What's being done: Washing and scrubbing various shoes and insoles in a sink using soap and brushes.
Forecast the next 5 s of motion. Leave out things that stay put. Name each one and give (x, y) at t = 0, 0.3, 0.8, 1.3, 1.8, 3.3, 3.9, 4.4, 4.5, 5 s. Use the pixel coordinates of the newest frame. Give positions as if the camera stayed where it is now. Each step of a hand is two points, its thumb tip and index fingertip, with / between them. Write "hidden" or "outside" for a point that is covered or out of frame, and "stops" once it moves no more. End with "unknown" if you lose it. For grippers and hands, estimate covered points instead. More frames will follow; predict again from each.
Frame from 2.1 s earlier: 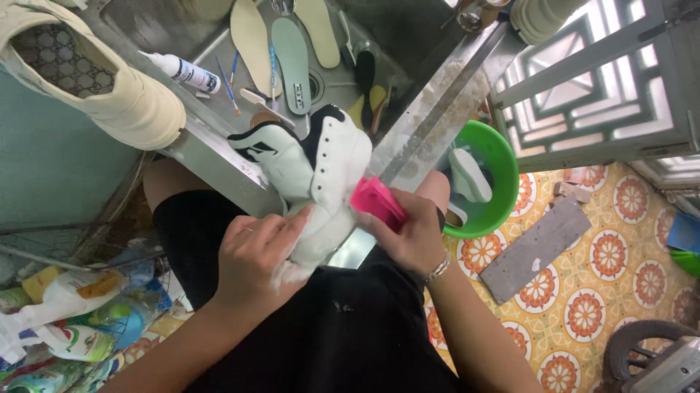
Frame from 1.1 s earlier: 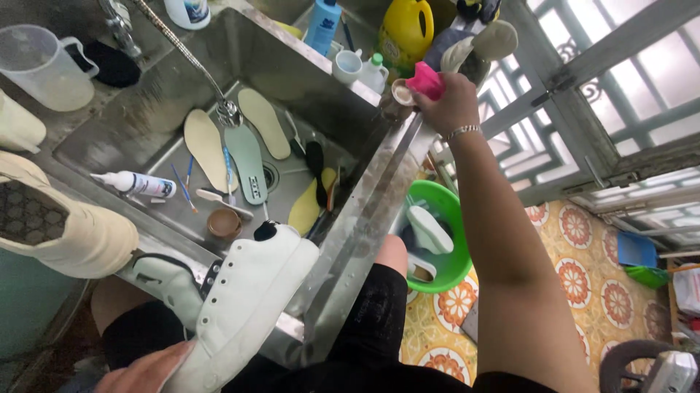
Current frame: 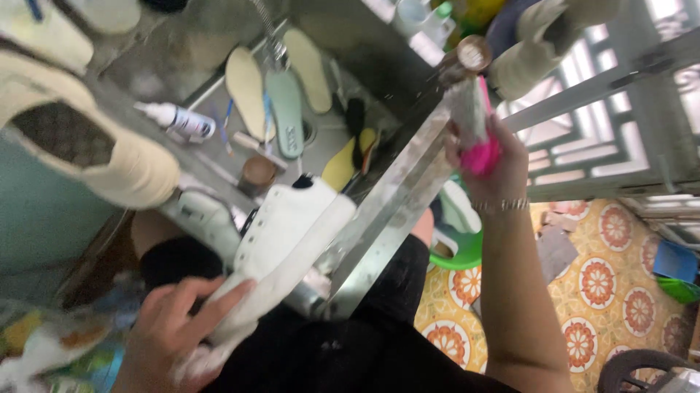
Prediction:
white sneaker with black trim: (273, 249) (273, 249) (278, 251) (283, 252) (285, 248) (283, 248) (281, 242) (280, 245) (282, 249) (257, 244)
pink scrub brush: (476, 131) (370, 226) (336, 254) (337, 251) (356, 212) (366, 209) (359, 215) (367, 214) (362, 216) (381, 206)
left hand: (239, 335)/(249, 284) (243, 334)/(257, 279) (241, 331)/(267, 290) (243, 329)/(275, 289) (243, 330)/(279, 289) (236, 331)/(272, 284) (246, 327)/(274, 283) (241, 329)/(270, 285) (242, 329)/(270, 285) (201, 322)/(211, 278)
right hand: (487, 119)/(466, 109) (367, 236)/(376, 209) (338, 252)/(353, 237) (341, 252)/(351, 237) (338, 246)/(353, 232) (351, 236)/(362, 220) (346, 242)/(358, 226) (342, 246)/(347, 230) (346, 237)/(354, 224) (370, 210)/(378, 199)

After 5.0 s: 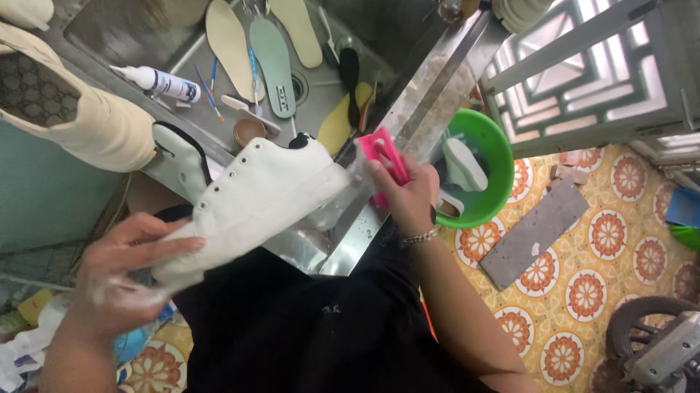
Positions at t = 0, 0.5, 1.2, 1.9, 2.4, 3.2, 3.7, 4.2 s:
white sneaker with black trim: (252, 202) (260, 187) (341, 162) (295, 162) (287, 164) (306, 168) (327, 145) (296, 157)
pink scrub brush: (381, 164) (366, 175) (434, 196) (399, 191) (371, 208) (423, 187) (428, 177) (344, 201)
left hand: (201, 279)/(206, 235) (275, 233)/(247, 185) (367, 211)/(364, 121) (368, 189)/(374, 106) (359, 200)/(368, 114) (376, 213)/(376, 114) (352, 211)/(332, 134) (341, 204)/(297, 134)
right hand: (369, 167)/(378, 157) (365, 171)/(362, 155) (420, 210)/(440, 164) (393, 192)/(405, 172) (387, 190)/(398, 167) (397, 203)/(413, 164) (422, 176)/(438, 151) (354, 184)/(364, 164)

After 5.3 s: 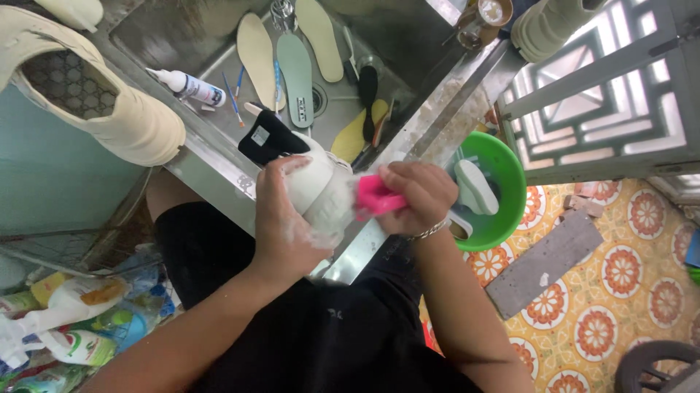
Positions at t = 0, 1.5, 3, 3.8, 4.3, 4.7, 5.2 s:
white sneaker with black trim: (312, 180) (298, 199) (249, 172) (245, 187) (261, 192) (253, 187) (262, 195)
pink scrub brush: (376, 196) (325, 256) (308, 90) stops
black oval brush with handle: (369, 93) (369, 93) (373, 93) (315, 170) (344, 120) (304, 156) (396, 114)
left hand: (348, 226)/(303, 162) (312, 251)/(260, 190) (217, 249)/(243, 218) (241, 220)/(261, 189) (252, 220)/(269, 195) (262, 187)/(291, 187) (257, 222)/(258, 216)
right hand: (365, 199)/(372, 185) (330, 234)/(340, 218) (364, 113)/(382, 102) (324, 170)/(325, 166) (369, 165)/(360, 136) (316, 200)/(315, 167) (405, 146)/(413, 128)

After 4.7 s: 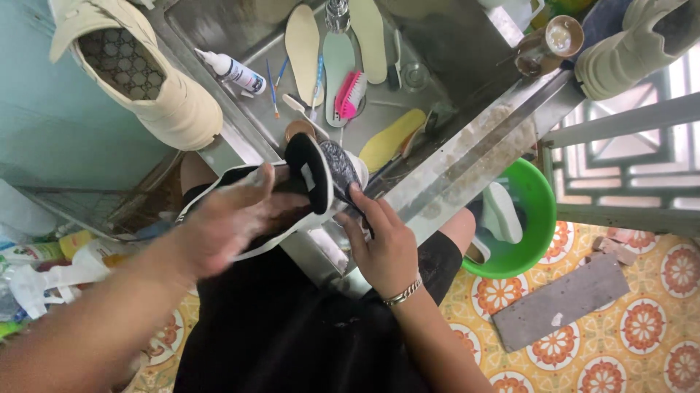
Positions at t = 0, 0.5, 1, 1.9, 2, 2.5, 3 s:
white sneaker with black trim: (287, 199) (291, 198) (295, 203) (309, 183) (309, 184) (318, 180) (326, 183)
black oval brush with handle: (343, 177) (449, 147) (605, 52) (394, 168) (374, 170) (323, 212) (324, 193)
left hand: (296, 202)/(324, 203) (282, 225)/(283, 219) (284, 183)/(305, 179) (285, 161)/(320, 158) (283, 159)/(323, 158) (277, 150)/(331, 156) (275, 157)/(334, 169)
right hand: (345, 218)/(351, 186) (446, 178)/(458, 161) (601, 69)/(611, 59) (419, 192)/(424, 179) (387, 208)/(393, 191) (365, 228)/(367, 212) (368, 216)/(369, 204)

